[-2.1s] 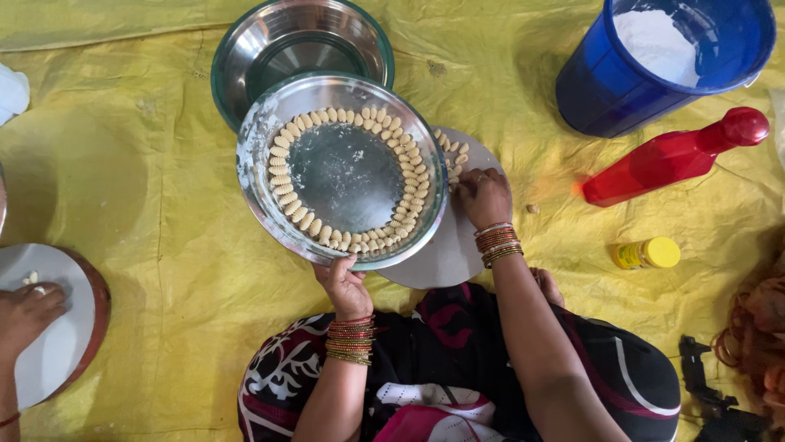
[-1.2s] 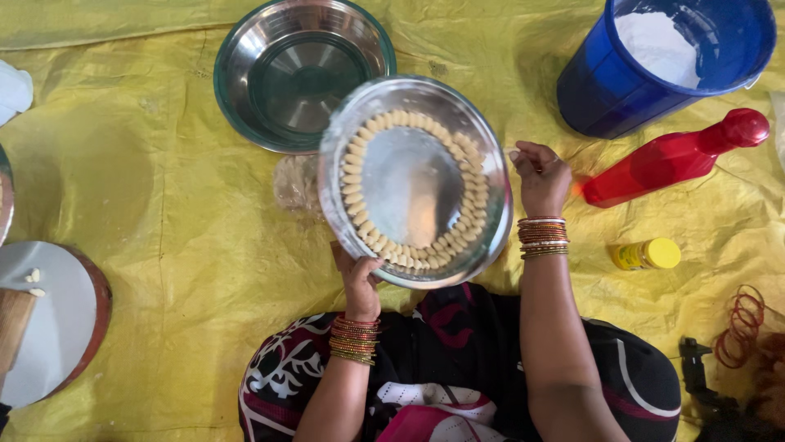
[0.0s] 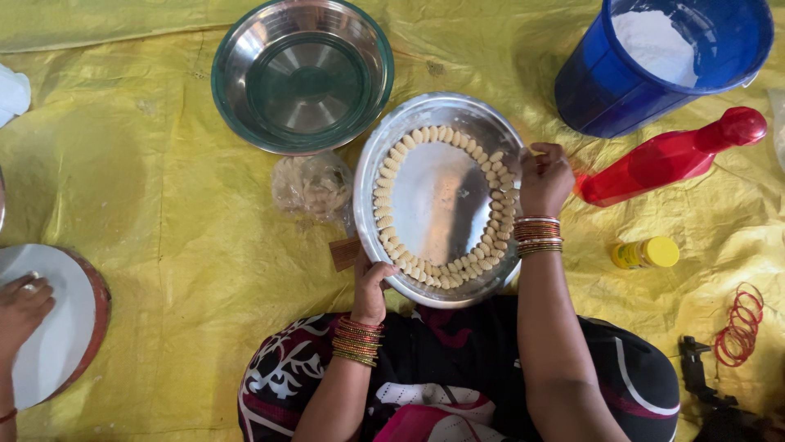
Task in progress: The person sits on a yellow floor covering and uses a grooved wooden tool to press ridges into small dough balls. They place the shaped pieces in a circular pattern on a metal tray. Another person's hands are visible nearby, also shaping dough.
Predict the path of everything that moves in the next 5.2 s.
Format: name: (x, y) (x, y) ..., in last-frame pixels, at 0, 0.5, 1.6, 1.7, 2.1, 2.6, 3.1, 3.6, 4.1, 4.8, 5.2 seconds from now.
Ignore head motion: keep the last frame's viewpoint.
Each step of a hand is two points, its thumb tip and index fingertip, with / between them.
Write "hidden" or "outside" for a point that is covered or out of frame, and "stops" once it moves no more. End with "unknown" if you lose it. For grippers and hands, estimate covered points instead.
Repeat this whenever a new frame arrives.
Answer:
steel tray with ring of dough pieces: (440, 200) (359, 168) (353, 175) (353, 175) (357, 177) (428, 194) (447, 210) (443, 208) (350, 163) (340, 168) (396, 181)
ridged dough piece: hidden hidden hidden hidden (473, 177) (502, 163) (502, 167) (352, 97) (352, 97) (352, 97) hidden
ridged dough piece: hidden hidden hidden hidden hidden hidden hidden hidden hidden (452, 188) (510, 160)
left hand: (390, 269)/(389, 237) (348, 254)/(343, 241) (346, 256)/(343, 249) (346, 256)/(343, 250) (350, 258)/(342, 239) (381, 265)/(380, 241) (392, 270)/(391, 240) (388, 266)/(387, 238) (346, 258)/(333, 230) (343, 254)/(326, 231) (366, 260)/(349, 225)
right hand: (527, 153)/(533, 150) (499, 178)/(498, 170) (462, 190)/(461, 180) (461, 189)/(460, 180) (480, 181)/(482, 178) (516, 155)/(511, 157) (512, 166)/(509, 158) (528, 157)/(530, 151) (500, 171)/(501, 151) (459, 191)/(463, 183) (516, 164)/(520, 154)

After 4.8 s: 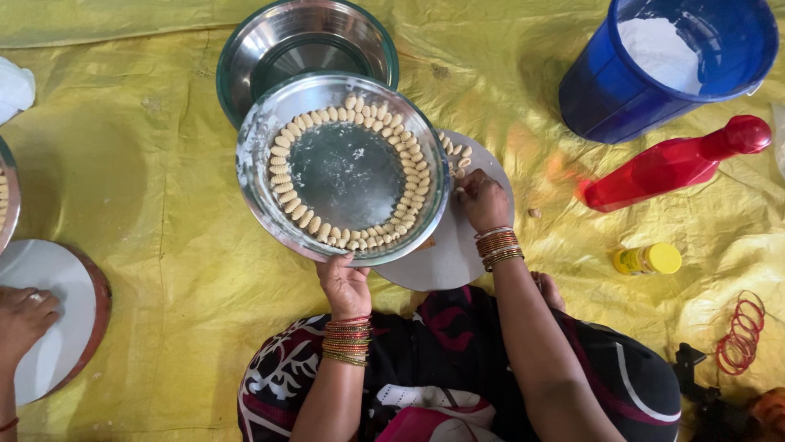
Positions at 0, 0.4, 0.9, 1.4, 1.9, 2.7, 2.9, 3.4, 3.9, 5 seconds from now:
steel tray with ring of dough pieces: (343, 168) (399, 182) (449, 212) (455, 215) (438, 201) (347, 173) (354, 172) (355, 175) (370, 178) (450, 217)
ridged dough piece: (460, 189) (519, 162) (512, 162) (512, 164) (370, 109) (370, 109) (370, 109) (370, 109) (370, 109) hidden
left hand: (346, 255)/(329, 231) (369, 260)/(352, 225) (395, 269)/(396, 243) (400, 272)/(404, 246) (387, 265)/(386, 241) (344, 257)/(322, 230) (347, 257)/(327, 231) (347, 257)/(332, 233) (356, 256)/(342, 230) (391, 269)/(395, 248)
right hand: (462, 193)/(466, 185) (519, 167)/(523, 157) (513, 168)/(513, 158) (503, 168)/(510, 160) (534, 161)/(535, 151) (478, 189)/(470, 167) (470, 189)/(463, 162) (467, 187)/(463, 174) (489, 173)/(486, 159) (499, 168)/(502, 159)

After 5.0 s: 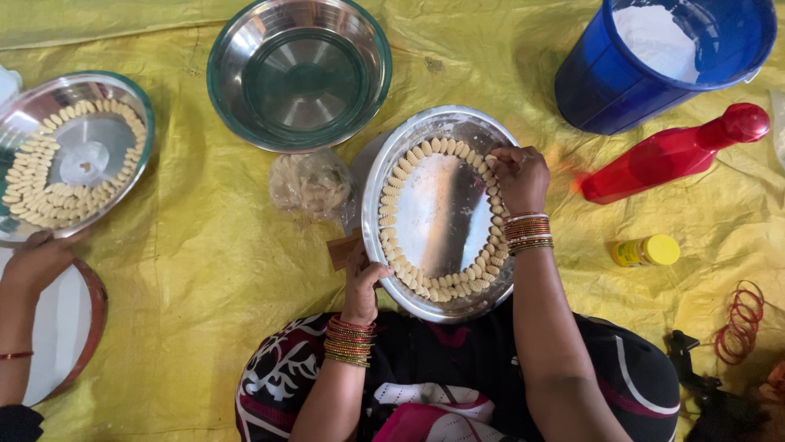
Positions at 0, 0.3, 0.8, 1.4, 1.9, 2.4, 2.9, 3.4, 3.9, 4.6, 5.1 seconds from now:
steel tray with ring of dough pieces: (444, 214) (441, 213) (412, 191) (328, 177) (346, 177) (416, 202) (438, 231) (439, 231) (434, 225) (414, 179) (411, 195)
ridged dough piece: hidden hidden hidden (461, 179) (463, 178) (491, 155) (487, 174) (486, 177) (479, 167) hidden hidden
left hand: (385, 267)/(390, 245) (384, 267)/(390, 241) (362, 262)/(350, 229) (326, 259)/(305, 236) (337, 259)/(318, 233) (363, 258)/(355, 237) (371, 259)/(379, 241) (372, 260)/(378, 243) (366, 258)/(372, 239) (344, 245)/(358, 224) (369, 263)/(362, 247)
right hand: (494, 162)/(497, 153) (499, 159)/(502, 152) (527, 154)/(528, 148) (470, 184)/(467, 172) (470, 183)/(470, 175) (503, 164)/(502, 152) (499, 174)/(493, 163) (500, 173)/(491, 167) (518, 159)/(516, 150) (507, 186)/(499, 188) (499, 233)/(494, 229)

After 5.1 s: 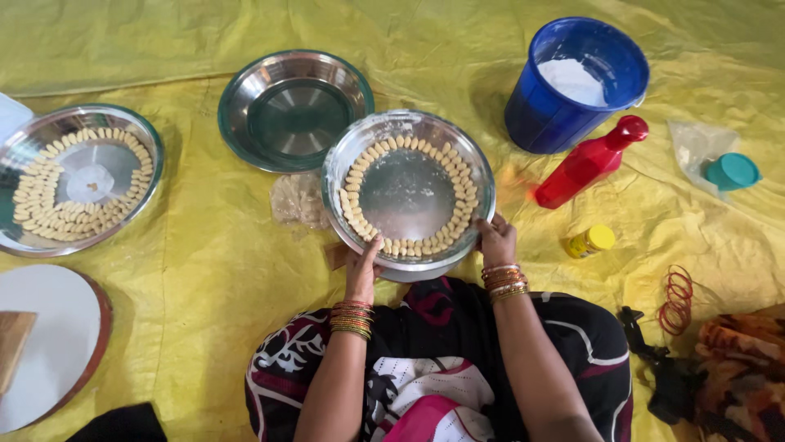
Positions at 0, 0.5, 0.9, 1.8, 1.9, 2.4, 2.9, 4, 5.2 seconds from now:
steel tray with ring of dough pieces: (408, 190) (368, 193) (362, 197) stops
left hand: (377, 239)/(367, 236) (350, 249)/(334, 238) (345, 256)/(340, 248) (344, 258)/(304, 257) (342, 263)/(306, 260) (458, 318)/(462, 312) (455, 379)/(458, 358) (25, 358)/(13, 364) (75, 291)/(46, 308)
right hand: (477, 218)/(473, 217) (489, 234)/(473, 236) (484, 236)/(468, 243) (461, 261)/(458, 251) (463, 259)/(462, 251) (488, 299)/(486, 287) (510, 327)/(505, 315) (379, 437)/(368, 379) (464, 398)/(455, 384)

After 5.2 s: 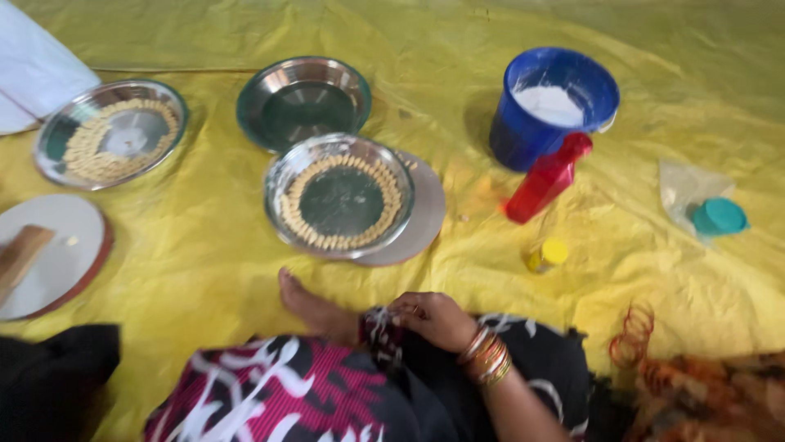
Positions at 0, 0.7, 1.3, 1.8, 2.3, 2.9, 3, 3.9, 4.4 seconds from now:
steel tray with ring of dough pieces: (340, 196) (340, 196) (340, 196) (362, 191) (372, 158) (323, 119) (323, 121) (332, 133) (374, 157)
ridged dough piece: hidden hidden hidden hidden hidden hidden hidden (399, 163) (440, 121)
left hand: (94, 216)/(66, 229) (214, 200)/(233, 209) (216, 166)/(222, 169) (320, 161)/(290, 162) (314, 135)/(310, 124) (300, 148)/(296, 145) (299, 150)/(296, 149) (305, 150)/(294, 148) (327, 152)/(328, 149)
right hand: (401, 321)/(395, 311) (328, 285)/(318, 280) (384, 260)/(388, 263) (427, 218)/(427, 217) (436, 158)/(438, 156) (426, 173)/(425, 171) (422, 182)/(423, 180) (411, 179)/(410, 172) (462, 147)/(459, 141)

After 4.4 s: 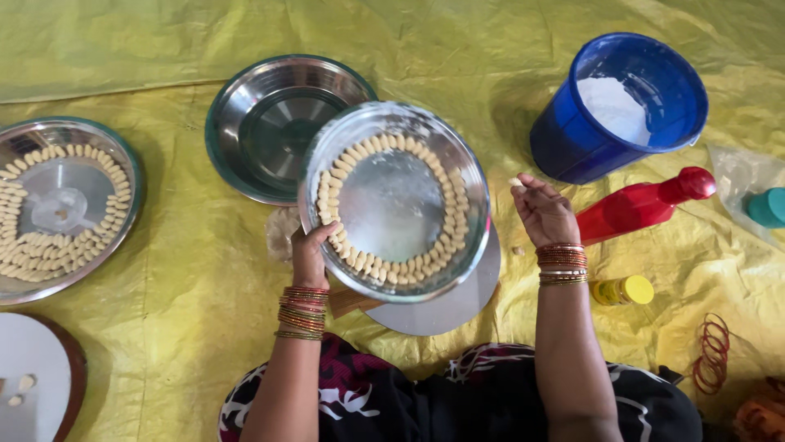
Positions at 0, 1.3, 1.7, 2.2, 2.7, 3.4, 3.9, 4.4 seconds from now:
steel tray with ring of dough pieces: (395, 201) (410, 235) (318, 218) (311, 218) (338, 257) stops
ridged dough piece: (515, 183) hidden (373, 303) stops
ridged dough piece: hidden hidden hidden hidden hidden (429, 222) (417, 246) (418, 244)
left hand: (333, 224)/(331, 210) (346, 234)/(347, 219) (243, 239)/(246, 229) (248, 233)/(252, 228) (276, 243)/(285, 240) (279, 246)/(274, 233) stops
right hand: (527, 190)/(523, 180) (478, 218)/(484, 217) (474, 214)/(475, 199) (461, 220)/(458, 198) (461, 220)/(459, 211) (440, 227)/(434, 218) (422, 244)/(418, 241) (424, 240)/(419, 239)

